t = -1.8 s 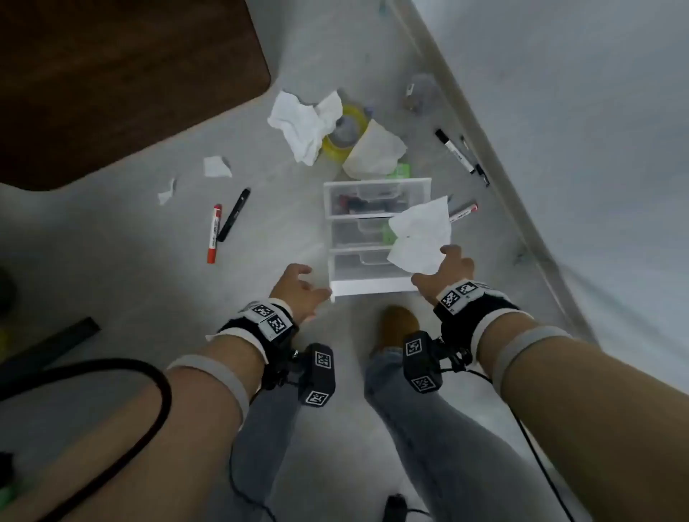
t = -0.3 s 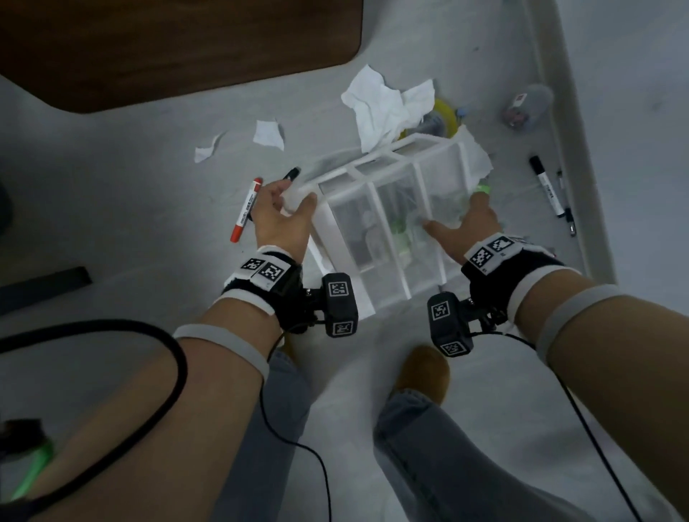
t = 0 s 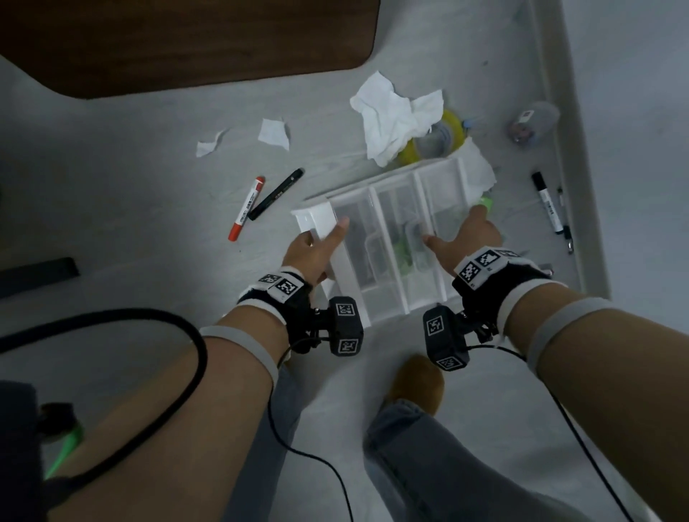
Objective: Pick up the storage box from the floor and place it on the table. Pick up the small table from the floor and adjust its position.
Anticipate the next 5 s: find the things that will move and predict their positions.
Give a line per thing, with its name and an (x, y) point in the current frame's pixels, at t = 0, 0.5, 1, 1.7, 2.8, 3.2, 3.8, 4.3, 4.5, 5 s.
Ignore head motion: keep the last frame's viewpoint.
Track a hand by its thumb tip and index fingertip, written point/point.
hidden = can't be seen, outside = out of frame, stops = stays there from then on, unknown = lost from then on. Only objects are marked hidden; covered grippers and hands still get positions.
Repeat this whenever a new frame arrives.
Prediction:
white plastic drawer storage box: (390, 239) (372, 258) hidden hidden hidden hidden hidden hidden hidden hidden
left hand: (349, 214)/(338, 242) (276, 328)/(177, 244) unknown
right hand: (428, 235)/(476, 213) (483, 257)/(568, 226) unknown

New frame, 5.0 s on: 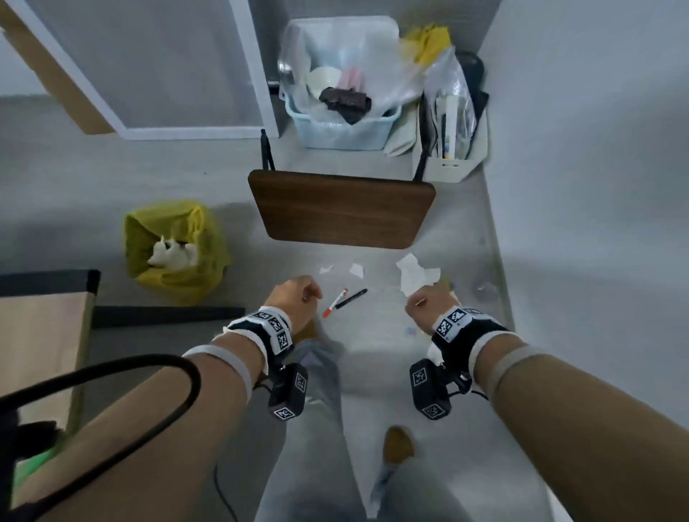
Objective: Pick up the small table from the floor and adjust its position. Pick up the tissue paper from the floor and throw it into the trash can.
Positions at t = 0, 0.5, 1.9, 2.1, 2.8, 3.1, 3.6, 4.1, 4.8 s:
small dark wooden folding table: (341, 209) (341, 209) (335, 179) (335, 178) (361, 118) stops
large crumpled white tissue: (416, 274) (416, 274) (416, 274) (416, 274) (416, 274) (416, 274) (416, 274) (412, 274) (434, 285)
small white paper scrap: (356, 270) (356, 270) (356, 270) (356, 270) (356, 270) (356, 270) (356, 270) (378, 278) hidden
left hand: (310, 300)/(319, 302) (291, 213)/(271, 201) (277, 182)/(252, 180) (270, 191)/(241, 216) (319, 223)/(320, 223) (341, 272)/(337, 263) (356, 280)/(358, 259) (377, 272)/(381, 274) (439, 291)/(437, 284)
right hand: (413, 304)/(418, 314) (393, 221)/(406, 218) (407, 187)/(411, 184) (405, 199)/(425, 214) (393, 241)/(409, 235) (397, 289)/(403, 286) (411, 293)/(415, 278) (417, 286)/(416, 282) (440, 314)/(459, 300)

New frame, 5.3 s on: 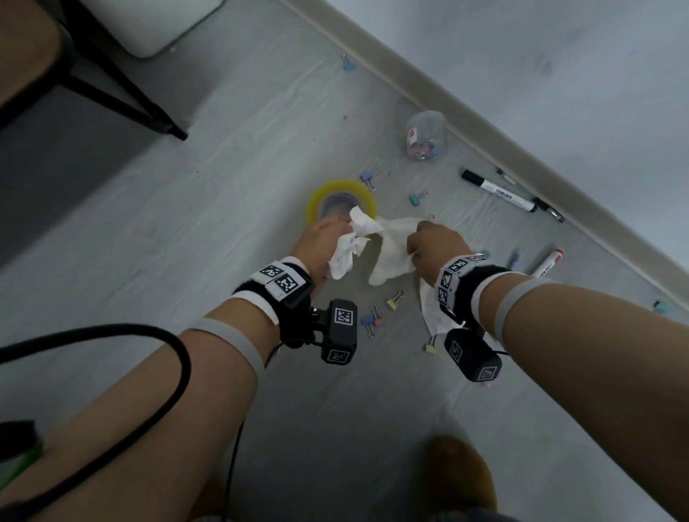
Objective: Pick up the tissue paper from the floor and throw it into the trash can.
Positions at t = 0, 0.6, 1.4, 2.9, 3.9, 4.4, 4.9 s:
large crumpled white tissue: (349, 243) (420, 297) hidden outside stops
flat white tissue sheet: (436, 312) (469, 295) (394, 238) outside stops
left hand: (353, 223)/(359, 226) (422, 301)/(423, 302) (376, 219)/(406, 228) outside outside unknown
right hand: (419, 254)/(411, 248) (479, 360)/(461, 334) (367, 239)/(380, 236) outside outside outside outside

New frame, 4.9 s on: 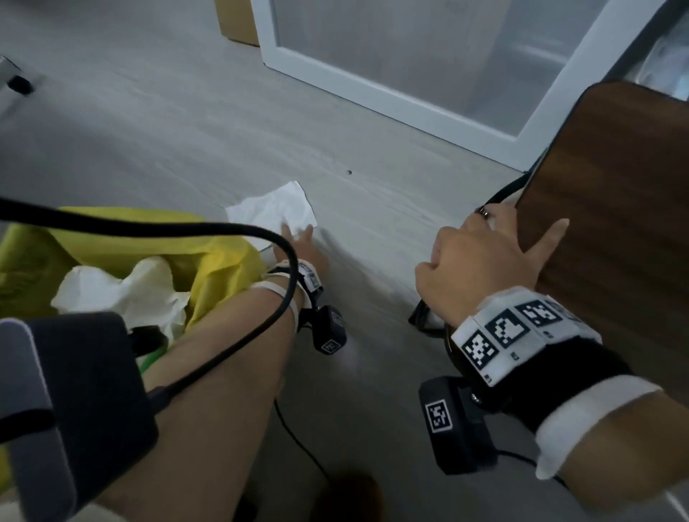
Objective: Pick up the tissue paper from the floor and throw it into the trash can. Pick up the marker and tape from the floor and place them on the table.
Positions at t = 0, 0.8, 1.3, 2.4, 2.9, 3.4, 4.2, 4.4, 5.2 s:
flat white tissue sheet: (271, 213) (314, 234) (315, 220) (100, 405) hidden hidden hidden hidden hidden
right hand: (435, 266)/(440, 273) (426, 261)/(446, 268) (436, 348)/(452, 306) outside outside outside outside outside outside

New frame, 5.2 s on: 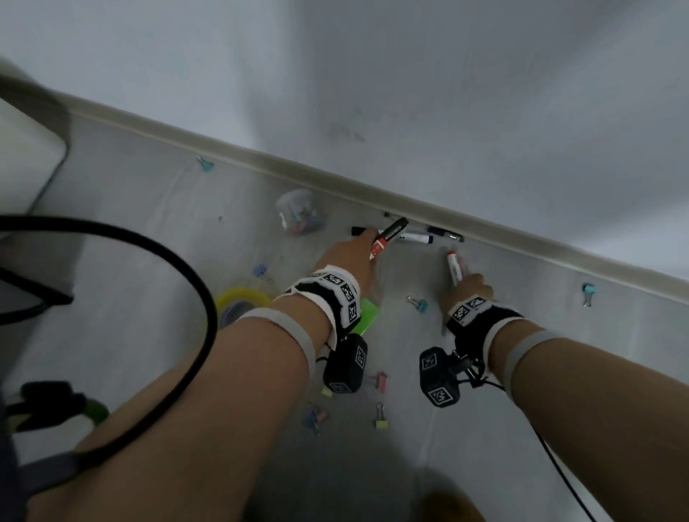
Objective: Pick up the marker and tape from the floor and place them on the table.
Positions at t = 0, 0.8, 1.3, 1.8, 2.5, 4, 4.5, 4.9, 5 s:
red and white marker: (378, 248) (285, 237) (208, 296) (199, 319) hidden hidden hidden hidden hidden
black pen: (393, 230) (294, 214) (213, 272) (199, 297) hidden hidden hidden hidden hidden
red and white marker: (455, 267) (389, 229) (339, 252) (326, 291) hidden hidden hidden hidden hidden
white marker with black cap: (404, 236) (299, 226) (208, 264) (205, 302) hidden hidden hidden hidden hidden
yellow tape roll: (242, 308) (236, 320) (231, 329) (225, 335) hidden hidden hidden hidden hidden
small green box: (366, 315) (366, 315) (366, 315) (344, 315) hidden hidden hidden hidden hidden
left hand: (374, 253)/(374, 238) (295, 249)/(288, 249) (235, 305)/(205, 291) (222, 327)/(204, 338) unknown
right hand: (450, 289)/(472, 283) (415, 258)/(413, 230) (350, 266)/(358, 253) (329, 337)/(350, 288) unknown

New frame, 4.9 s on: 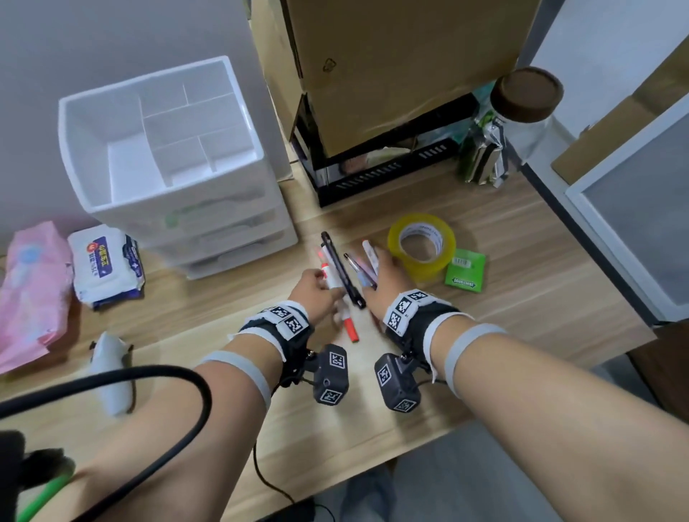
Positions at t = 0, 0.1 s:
red and white marker: (339, 298) (350, 289)
black pen: (342, 269) (356, 263)
orange-pink pen: (323, 258) (337, 252)

